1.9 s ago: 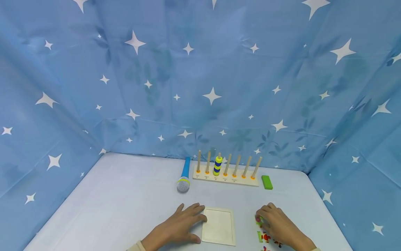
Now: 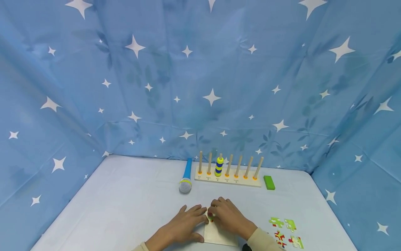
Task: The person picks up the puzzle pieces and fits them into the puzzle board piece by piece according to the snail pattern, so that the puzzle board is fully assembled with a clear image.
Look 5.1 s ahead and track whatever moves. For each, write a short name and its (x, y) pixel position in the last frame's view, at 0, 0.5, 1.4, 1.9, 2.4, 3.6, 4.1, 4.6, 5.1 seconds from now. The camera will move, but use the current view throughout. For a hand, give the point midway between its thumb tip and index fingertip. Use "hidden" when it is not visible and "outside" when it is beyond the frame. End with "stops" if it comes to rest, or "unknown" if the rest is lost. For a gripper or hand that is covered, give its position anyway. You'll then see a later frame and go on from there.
green edge puzzle piece with cloud: (276, 222) (276, 222) (276, 220) (242, 212) (221, 214) stops
green corner puzzle piece with white patches: (291, 224) (291, 224) (291, 224) (291, 224) (291, 224) hidden (291, 222) (290, 223) (271, 214)
right hand: (213, 220) (235, 209) (277, 226) (242, 216) (222, 218) (272, 216) (293, 228) (293, 228) (273, 217)

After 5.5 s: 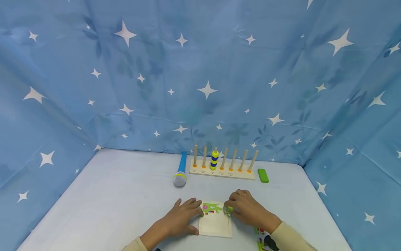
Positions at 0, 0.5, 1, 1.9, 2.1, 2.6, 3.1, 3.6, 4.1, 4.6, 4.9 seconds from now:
edge puzzle piece with red shell and green strip: (259, 230) (259, 230) (259, 230) (259, 230) (259, 228) (249, 224) (210, 218) stops
right hand: (231, 210) (226, 212) (226, 212) (260, 230) (258, 233) (248, 229) (211, 221) (207, 220) (208, 219) (246, 212) (269, 226)

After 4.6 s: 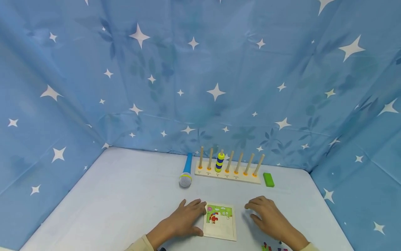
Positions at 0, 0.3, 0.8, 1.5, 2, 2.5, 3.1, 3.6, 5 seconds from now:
multicolored snail shell puzzle piece: (277, 233) (277, 233) (277, 232) (229, 222) (219, 219) stops
edge puzzle piece with snail face: (294, 237) (294, 237) (294, 237) (294, 237) (294, 237) (294, 237) (294, 237) (293, 235) (228, 219)
right hand: (251, 216) (274, 231) (280, 237) (232, 224) (222, 222) (221, 223) (246, 216) (295, 238) (231, 223)

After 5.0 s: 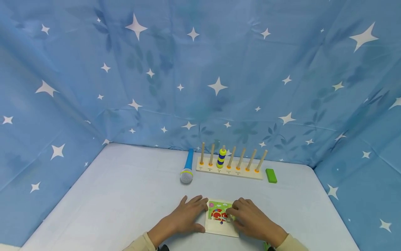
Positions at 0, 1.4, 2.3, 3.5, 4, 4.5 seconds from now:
green corner puzzle piece with red marks: hidden (269, 246) (246, 232) (215, 224) stops
right hand: (233, 220) (265, 244) (247, 236) (218, 229) (218, 236) (218, 238)

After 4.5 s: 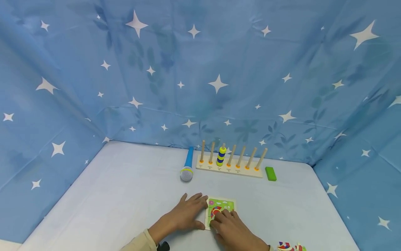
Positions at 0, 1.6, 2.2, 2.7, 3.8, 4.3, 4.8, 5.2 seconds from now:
edge puzzle piece with red and purple shell: (285, 246) hidden (219, 221) stops
green corner puzzle piece with snail body: (300, 248) (300, 248) (300, 248) (300, 248) hidden hidden (235, 226) (230, 225)

